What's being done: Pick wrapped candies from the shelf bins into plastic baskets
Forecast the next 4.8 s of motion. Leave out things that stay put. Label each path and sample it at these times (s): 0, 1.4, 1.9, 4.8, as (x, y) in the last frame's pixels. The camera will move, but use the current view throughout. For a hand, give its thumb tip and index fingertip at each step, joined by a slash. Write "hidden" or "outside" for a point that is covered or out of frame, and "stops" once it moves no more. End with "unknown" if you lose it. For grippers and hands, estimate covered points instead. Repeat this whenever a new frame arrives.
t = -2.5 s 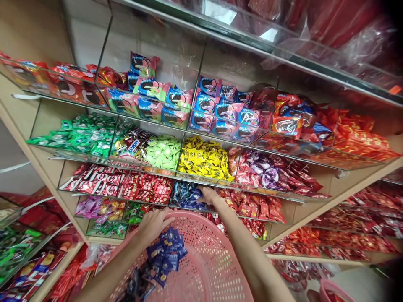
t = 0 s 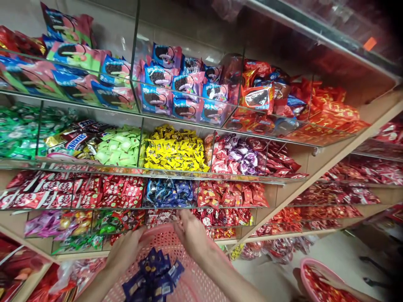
pink plastic basket: (167, 270) (167, 273) (168, 295) (164, 244)
left hand: (149, 237)/(147, 229) (153, 229)/(149, 224) (159, 230)/(152, 225) (139, 229)/(142, 226)

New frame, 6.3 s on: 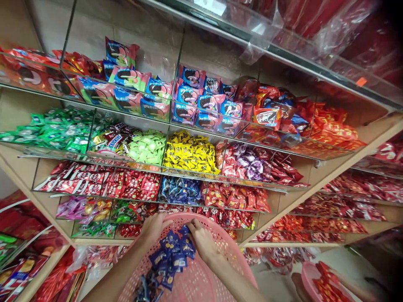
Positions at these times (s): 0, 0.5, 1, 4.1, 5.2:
pink plastic basket: (188, 264) (182, 271) (178, 266) (193, 244) (167, 239)
left hand: (172, 220)/(166, 218) (170, 222)/(165, 220) (164, 222)/(158, 222) (168, 228)/(165, 222) (154, 216)/(150, 215)
right hand: (191, 235)/(185, 228) (191, 229)/(191, 217) (191, 193)/(190, 193) unknown

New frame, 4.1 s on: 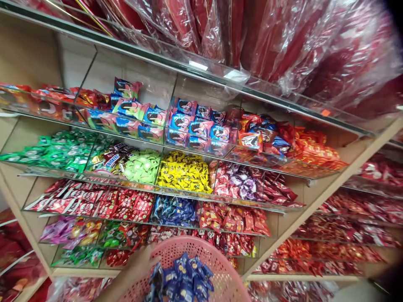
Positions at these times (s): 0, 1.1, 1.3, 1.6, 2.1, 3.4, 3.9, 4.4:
pink plastic basket: (186, 273) (158, 266) (157, 266) (157, 268) hidden (160, 282) (160, 279) (161, 276)
left hand: (159, 253)/(157, 246) (146, 238)/(142, 237) stops

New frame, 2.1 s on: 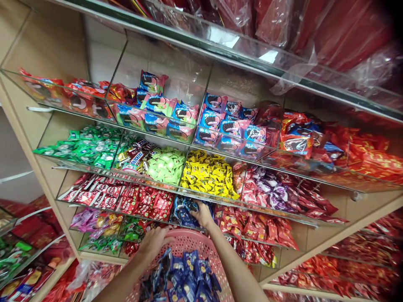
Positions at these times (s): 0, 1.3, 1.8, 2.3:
right hand: (191, 211)/(192, 200) (199, 207)/(200, 204) (198, 207)/(200, 204) (195, 203)/(197, 206)

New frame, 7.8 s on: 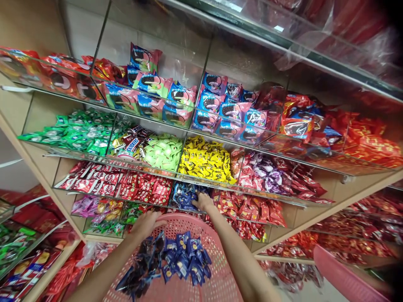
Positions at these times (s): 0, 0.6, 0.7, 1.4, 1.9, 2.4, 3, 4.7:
pink plastic basket: (176, 262) (174, 271) (173, 272) (170, 290) (170, 298) (169, 301) (173, 281) (172, 280)
handful of blue wrapped candies: hidden (200, 199) (201, 198) (202, 218) (188, 238) (186, 244) hidden hidden
left hand: (167, 221)/(159, 222) (166, 221)/(158, 222) (166, 221)/(158, 222) (169, 223)/(161, 224) (171, 224)/(161, 223) (169, 224)/(159, 224) (166, 223)/(158, 223) (163, 228)/(167, 232)
right hand: (193, 202)/(196, 191) (200, 205)/(198, 197) (201, 203)/(198, 195) (197, 222)/(195, 218) (186, 242)/(182, 235) (192, 248)/(183, 242) (176, 280)/(173, 254) (169, 250)/(167, 245)

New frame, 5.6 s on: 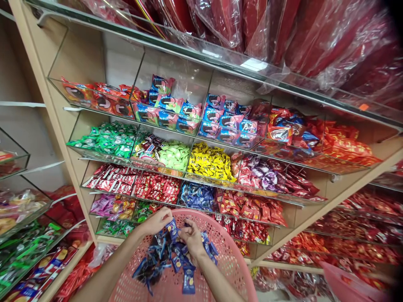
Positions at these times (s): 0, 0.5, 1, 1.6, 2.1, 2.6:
pink plastic basket: (179, 262) (184, 258) (178, 275) (179, 274) (183, 272) (189, 256)
blue wrapped candy: (173, 227) (174, 227) (183, 226) (188, 228) hidden hidden
left hand: (173, 216)/(170, 221) (174, 216)/(172, 220) (175, 218)/(173, 219) (176, 220)/(171, 221) (182, 220)/(176, 221) (181, 218)/(174, 220)
right hand: (179, 230)/(185, 220) (179, 224)/(180, 222) (186, 227)/(187, 232) (192, 230)/(192, 230) (191, 255)/(188, 248) (196, 298)/(191, 294)

